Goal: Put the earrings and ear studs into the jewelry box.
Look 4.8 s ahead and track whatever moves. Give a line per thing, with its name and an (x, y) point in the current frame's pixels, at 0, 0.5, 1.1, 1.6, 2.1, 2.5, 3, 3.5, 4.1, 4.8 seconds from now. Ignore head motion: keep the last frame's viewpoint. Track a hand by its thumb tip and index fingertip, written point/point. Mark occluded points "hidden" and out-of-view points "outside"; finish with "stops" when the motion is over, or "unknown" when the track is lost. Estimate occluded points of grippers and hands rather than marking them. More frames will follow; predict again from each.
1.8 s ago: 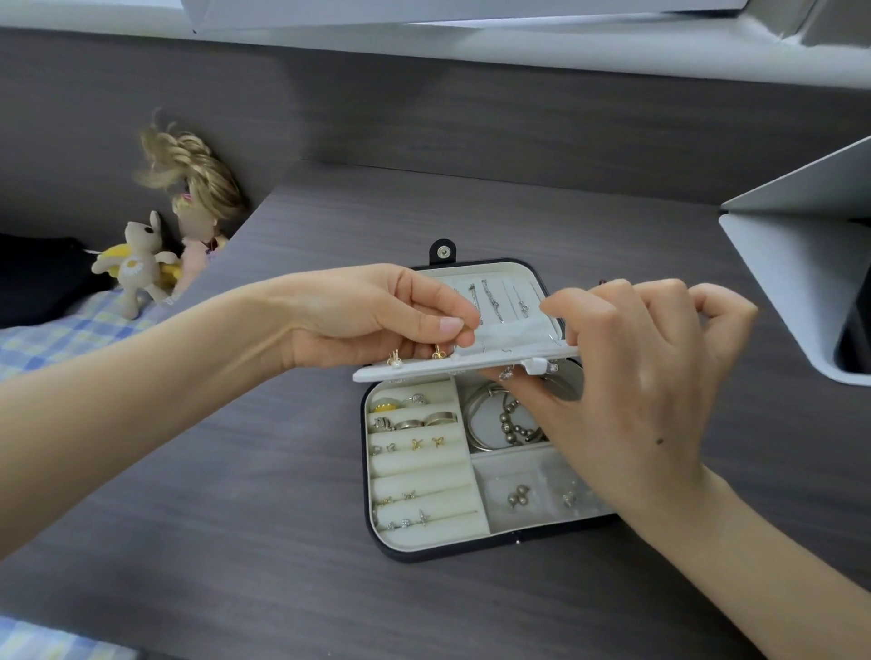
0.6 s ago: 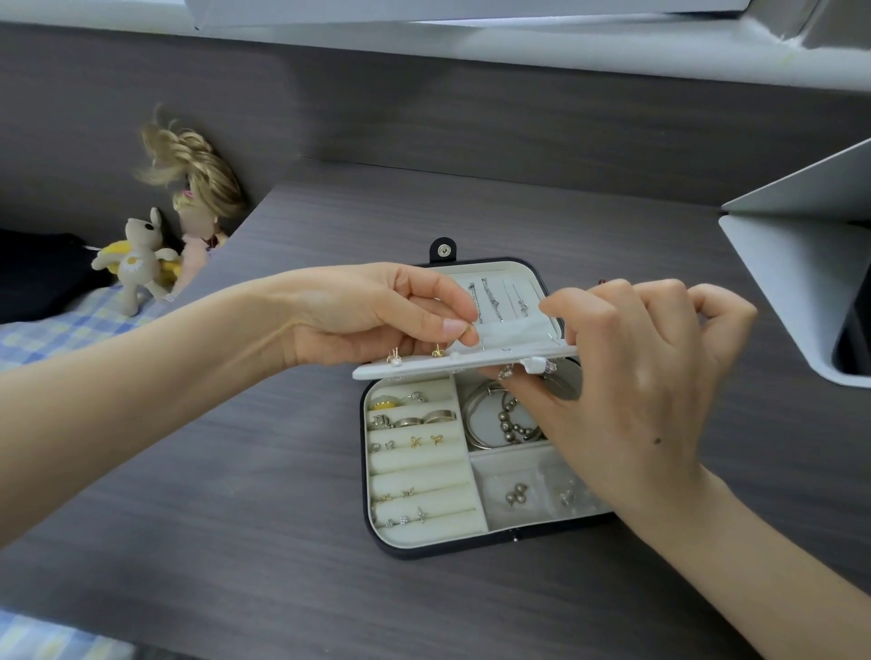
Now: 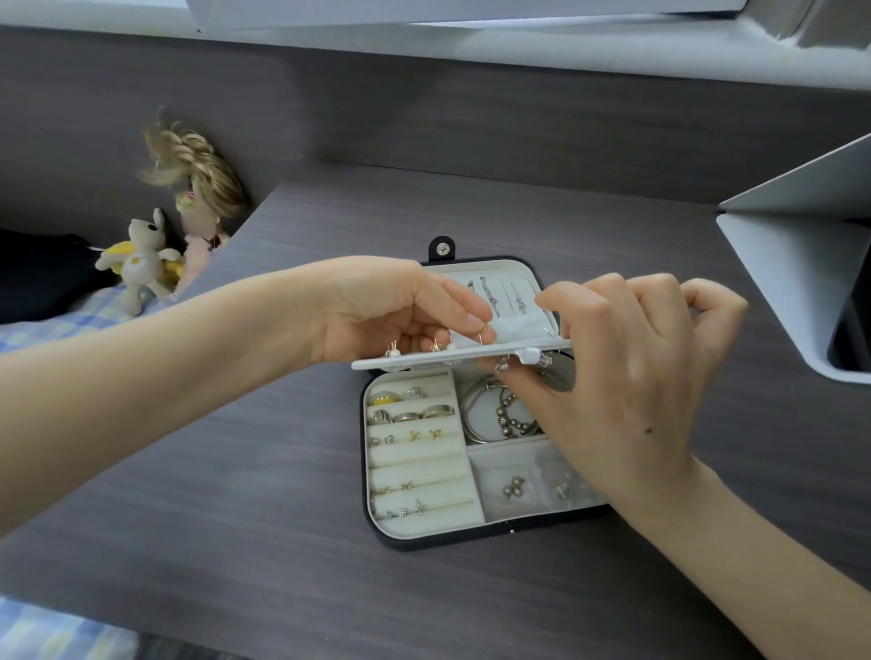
white earring holder panel: (467, 354) (467, 352) (468, 354) (469, 351) (468, 356) (461, 347) (470, 291) (464, 283) stops
black round ear stud: hidden hidden hidden hidden hidden hidden (605, 343) (605, 343) (562, 232) (461, 214)
left hand: (482, 347)/(493, 324) (477, 350)/(489, 326) (474, 347)/(490, 336) (470, 346)/(489, 333) (477, 347)/(481, 348) (527, 234)/(499, 316) (450, 231)/(460, 247) (434, 208)/(455, 219) (462, 220)/(462, 226) (464, 215)/(462, 222)
right hand: (497, 319)/(558, 292) (497, 317)/(558, 292) (497, 316)/(559, 290) (501, 315)/(563, 290) (502, 321)/(563, 294) (497, 318)/(561, 285) (584, 305)/(664, 216) (622, 359)/(619, 359) (563, 227)/(557, 222) (465, 225)/(443, 221)

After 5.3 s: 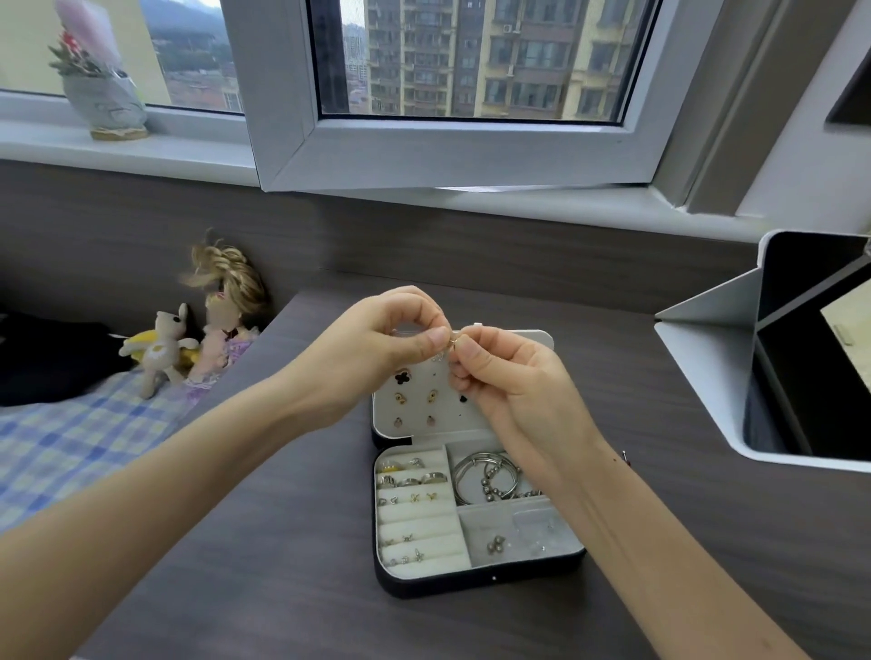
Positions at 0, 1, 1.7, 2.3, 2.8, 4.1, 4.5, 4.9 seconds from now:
white earring holder panel: (460, 385) (461, 377) (459, 375) (468, 392) (473, 426) (465, 432) stops
black round ear stud: (453, 340) (503, 392) (494, 389) (499, 403) hidden hidden hidden hidden
left hand: (455, 332)/(452, 350) (442, 315)/(448, 330) (440, 313)/(448, 327) (462, 367)/(451, 375) (480, 390)/(478, 399) (501, 420)/(501, 422) (509, 422)/(507, 418) (510, 420)/(500, 418)
right hand: (458, 345)/(444, 346) (501, 400)/(500, 393) (498, 394)/(489, 390) (492, 406)/(513, 373) (507, 409)/(536, 420) stops

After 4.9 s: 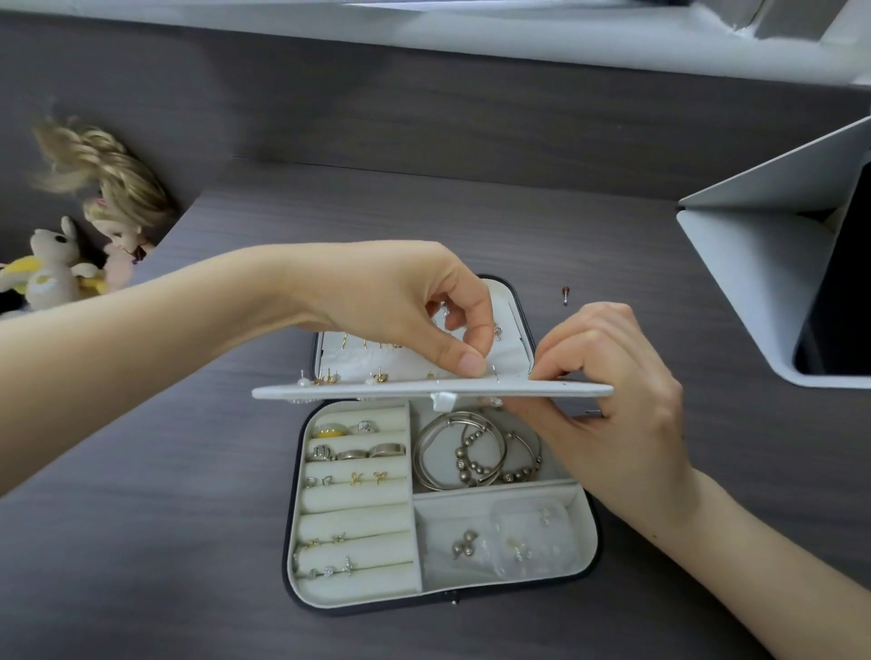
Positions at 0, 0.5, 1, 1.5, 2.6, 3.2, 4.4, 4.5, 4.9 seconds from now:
white earring holder panel: (433, 391) (432, 381) (433, 324) (420, 301) (426, 308) (422, 314) (416, 330) stops
cream and gold ear stud: hidden hidden (628, 446) (628, 446) (320, 515) (312, 522) stops
cream and gold ear stud: hidden hidden hidden hidden (624, 456) (624, 456) (325, 440) (323, 453) (339, 509)
left hand: (502, 382)/(485, 372) (486, 334)/(485, 368) (302, 248)/(354, 275) (276, 236)/(340, 276) (317, 310)/(290, 274) (299, 296)/(284, 278) (335, 441)/(336, 460) (336, 457)/(340, 476) (290, 536)/(303, 525)
right hand: (502, 362)/(536, 373) (497, 362)/(537, 373) (575, 291)/(585, 274) (599, 398)/(583, 389) (284, 497)/(307, 497) (638, 415)/(622, 413) (339, 436)/(332, 426) (345, 440)/(339, 436) (398, 481)/(375, 518)

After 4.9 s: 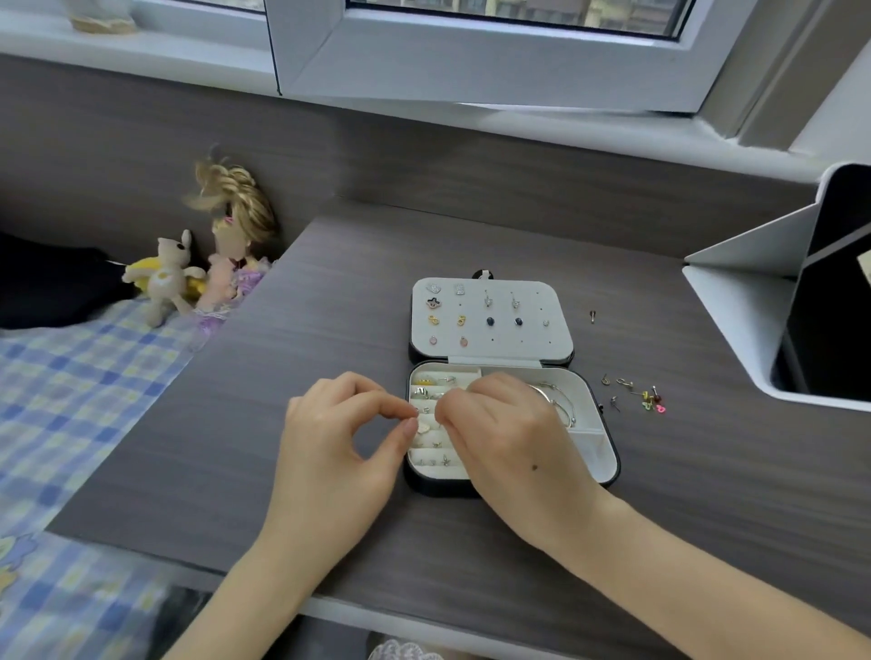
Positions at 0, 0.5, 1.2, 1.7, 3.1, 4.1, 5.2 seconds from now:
small metallic ear stud: (607, 381) (607, 379) (608, 376) hidden (463, 392) hidden (448, 425)
small metallic ear stud: (626, 384) (626, 384) (626, 384) hidden hidden hidden (462, 429)
left hand: (419, 421)/(421, 423) (452, 376)/(452, 382) (616, 370)/(610, 362) (605, 314)/(604, 324) (457, 397)/(464, 390) (403, 426)/(451, 426) (375, 430)/(427, 434)
right hand: (476, 413)/(465, 428) (597, 373)/(583, 367) (639, 425)/(635, 431) (616, 401)/(623, 375) (456, 391)/(465, 404) (594, 361)/(584, 372) (460, 412)/(466, 430)

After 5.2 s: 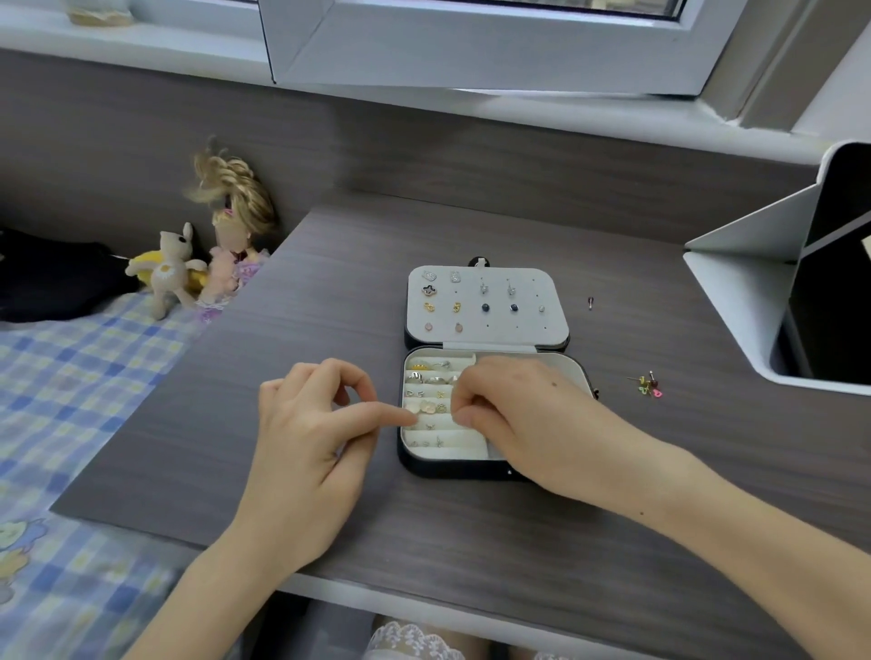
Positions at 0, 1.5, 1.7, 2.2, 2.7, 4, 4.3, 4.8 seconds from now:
yellow ear stud: (644, 389) (644, 389) (644, 389) (644, 377) (482, 418) (466, 426) stops
pink ear stud: (657, 393) (657, 393) (657, 393) (657, 393) (657, 393) (651, 388) (669, 374) (681, 377)
green ear stud: hidden hidden hidden (640, 394) (640, 394) (640, 394) (607, 386) (540, 369)
left hand: (368, 413)/(420, 417) (424, 407)/(440, 390) (445, 393)/(464, 381) (455, 381)/(473, 371) (399, 388)/(423, 373) (486, 368)/(505, 362) (664, 362)/(649, 360) (651, 370)/(656, 375)
right hand: (453, 395)/(459, 413) (667, 362)/(648, 356) (661, 376)/(653, 375) (638, 376)/(644, 381) (466, 409)/(487, 420) (652, 382)/(649, 390) (681, 366)/(677, 376) (675, 379)/(673, 381)

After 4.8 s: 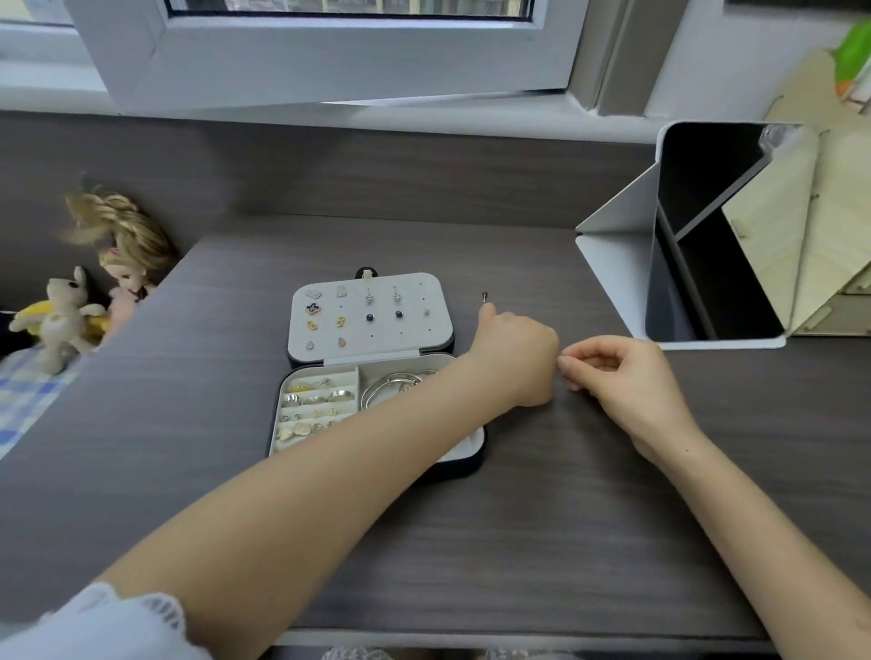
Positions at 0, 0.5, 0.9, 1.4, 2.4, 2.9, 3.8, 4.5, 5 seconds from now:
pink ear stud: (559, 359) (393, 404) (318, 440) (318, 451) (317, 447) (317, 447) (317, 447) (317, 447) hidden
green ear stud: (412, 373) (303, 367) (248, 410) (246, 417) (272, 416) (273, 407) (304, 450) stops
small silver ear stud: hidden hidden hidden hidden hidden (492, 372) (492, 372) (498, 353) (298, 464)
left hand: (534, 356)/(532, 361) (312, 382)/(307, 382) (242, 420)/(248, 433) (241, 422)/(248, 433) (288, 418)/(295, 429) (260, 421)/(287, 413) (269, 442)/(296, 441) (286, 459)/(310, 451) (269, 453)/(288, 450)
right hand: (558, 361)/(556, 364) (388, 415)/(396, 391) (313, 444)/(315, 429) (304, 471)/(318, 432) (270, 413)/(263, 419) (279, 400)/(271, 413) (354, 385)/(344, 390) (504, 354)/(504, 356) (330, 459)/(337, 459)

